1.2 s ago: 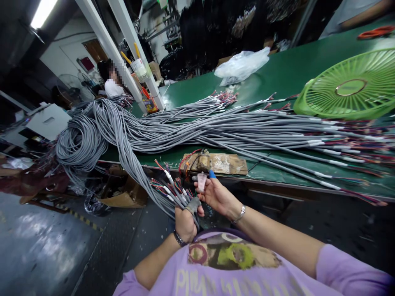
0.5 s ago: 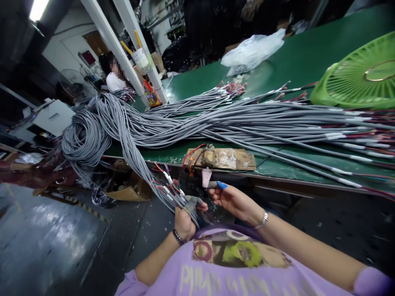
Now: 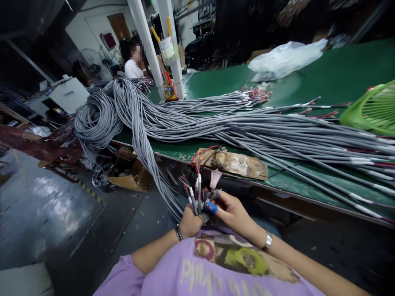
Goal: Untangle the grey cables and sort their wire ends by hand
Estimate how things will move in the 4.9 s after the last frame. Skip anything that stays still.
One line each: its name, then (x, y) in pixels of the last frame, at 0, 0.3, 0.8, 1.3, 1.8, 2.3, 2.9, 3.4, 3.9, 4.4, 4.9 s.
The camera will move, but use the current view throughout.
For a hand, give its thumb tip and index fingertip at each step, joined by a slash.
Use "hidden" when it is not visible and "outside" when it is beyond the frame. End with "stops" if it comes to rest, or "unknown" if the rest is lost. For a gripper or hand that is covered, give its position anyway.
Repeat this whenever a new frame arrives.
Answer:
bundle of grey cables: (195, 201) (184, 202) (170, 194) (189, 194) (194, 197) (184, 194) (187, 193) (188, 192) (186, 193) (185, 190) (195, 181)
left hand: (218, 212)/(215, 211) (205, 209)/(208, 217) (190, 200)/(193, 206) (210, 201)/(210, 202) (215, 209)/(211, 210) (204, 199)/(205, 208) (208, 199)/(205, 206) (208, 200)/(205, 207) (206, 198)/(204, 207) (205, 198)/(203, 206) (213, 196)/(208, 197)
right hand: (206, 209)/(209, 205) (212, 207)/(211, 205) (210, 209)/(211, 211) (211, 207)/(214, 210) (205, 204)/(211, 206) (209, 199)/(210, 204) (208, 196)/(209, 200) (207, 196)/(209, 200) (206, 194)/(207, 200) (217, 187)/(214, 198) (220, 173)/(213, 183)

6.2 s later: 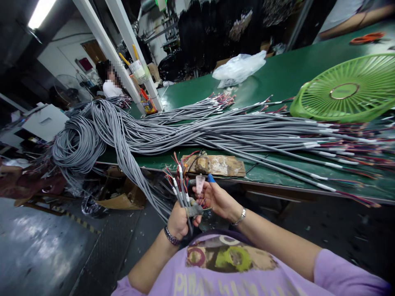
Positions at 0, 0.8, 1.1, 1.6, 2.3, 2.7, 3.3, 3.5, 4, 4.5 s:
bundle of grey cables: (182, 193) (182, 195) (182, 195) (177, 197) (180, 194) (179, 201) (181, 203) (177, 203) (176, 193) (179, 193)
left hand: (202, 207)/(198, 210) (202, 203)/(201, 208) (203, 204)/(200, 210) (199, 204)/(198, 210) (200, 201)/(199, 206) (200, 207)/(198, 217) (201, 209)/(200, 216) (198, 209)/(197, 218) (197, 200)/(195, 205) (198, 201)/(198, 207)
right hand: (204, 176)/(196, 183) (202, 177)/(198, 185) (203, 176)/(198, 183) (201, 180)/(197, 187) (203, 174)/(196, 181) (200, 203)/(199, 206) (197, 202)/(199, 206) (203, 192)/(204, 196) (202, 179)/(200, 190) (203, 177)/(198, 185)

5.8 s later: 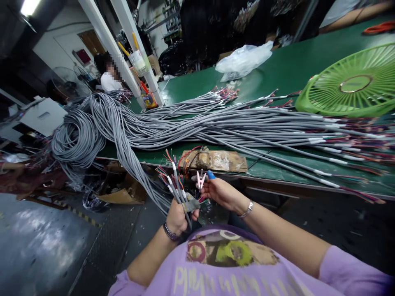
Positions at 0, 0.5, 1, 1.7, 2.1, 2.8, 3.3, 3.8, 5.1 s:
left hand: (199, 201)/(195, 207) (201, 195)/(199, 199) (200, 200)/(199, 208) (204, 202)/(203, 211) (202, 202)/(202, 209) (196, 198)/(197, 205) (201, 197)/(202, 201) (202, 199)/(203, 206) (202, 196)/(203, 202)
right hand: (205, 173)/(200, 182) (204, 167)/(196, 177) (206, 173)/(200, 183) (200, 198)/(204, 203) (199, 199)/(202, 204) (208, 183)/(210, 193) (203, 172)/(198, 179) (205, 171)/(199, 180) (205, 172)/(195, 178)

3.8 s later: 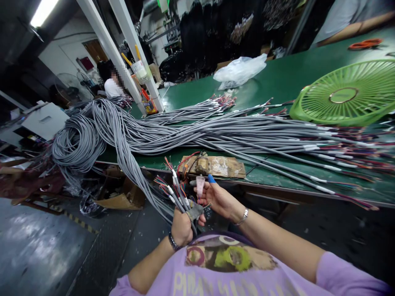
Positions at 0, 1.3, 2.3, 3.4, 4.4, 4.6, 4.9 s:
bundle of grey cables: (179, 198) (180, 195) (178, 198) (174, 198) (178, 203) (190, 206) (179, 204)
left hand: (201, 205)/(202, 212) (202, 202)/(202, 207) (200, 202)/(201, 212) (194, 199)/(197, 208) (198, 207)/(200, 217) (210, 217)/(208, 225) (199, 207)/(201, 214)
right hand: (205, 177)/(199, 186) (204, 177)/(194, 184) (204, 180)/(199, 187) (203, 181)/(199, 187) (199, 202)/(201, 203) (198, 210)/(200, 214) (203, 201)/(204, 206)

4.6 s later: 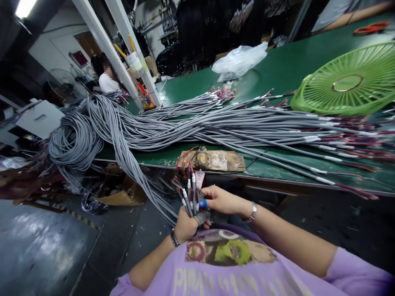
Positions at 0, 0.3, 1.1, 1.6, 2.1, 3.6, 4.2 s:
bundle of grey cables: (189, 201) (178, 199) (171, 198) (175, 199) (171, 195) (176, 191) (182, 189)
left hand: (209, 211)/(208, 218) (199, 201)/(201, 208) (191, 197)/(194, 204) (196, 200)/(197, 207) (192, 199)/(193, 205) (199, 199)/(199, 205) (203, 194)/(202, 200)
right hand: (198, 205)/(200, 208) (202, 196)/(203, 201) (195, 198)/(200, 201) (193, 197)/(196, 200) (207, 183)/(204, 191) (202, 173)/(196, 178) (202, 171)/(194, 178)

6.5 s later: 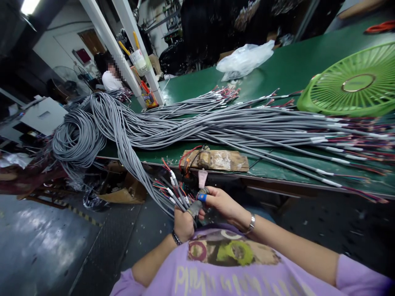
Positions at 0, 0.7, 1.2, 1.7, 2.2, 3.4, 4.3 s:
bundle of grey cables: (179, 197) (175, 193) (184, 188) (175, 195) (184, 196) (179, 188) (180, 191)
left hand: (199, 200)/(201, 209) (198, 199)/(199, 206) (203, 194)/(203, 199) (196, 197)/(198, 206) (207, 206)/(207, 212) (201, 191)/(204, 201) (201, 194)/(205, 203)
right hand: (198, 196)/(203, 199) (210, 173)/(205, 183) (204, 170)/(200, 179) (211, 176)/(205, 188) (200, 200)/(204, 204) (206, 169)/(200, 181) (208, 166)/(199, 179)

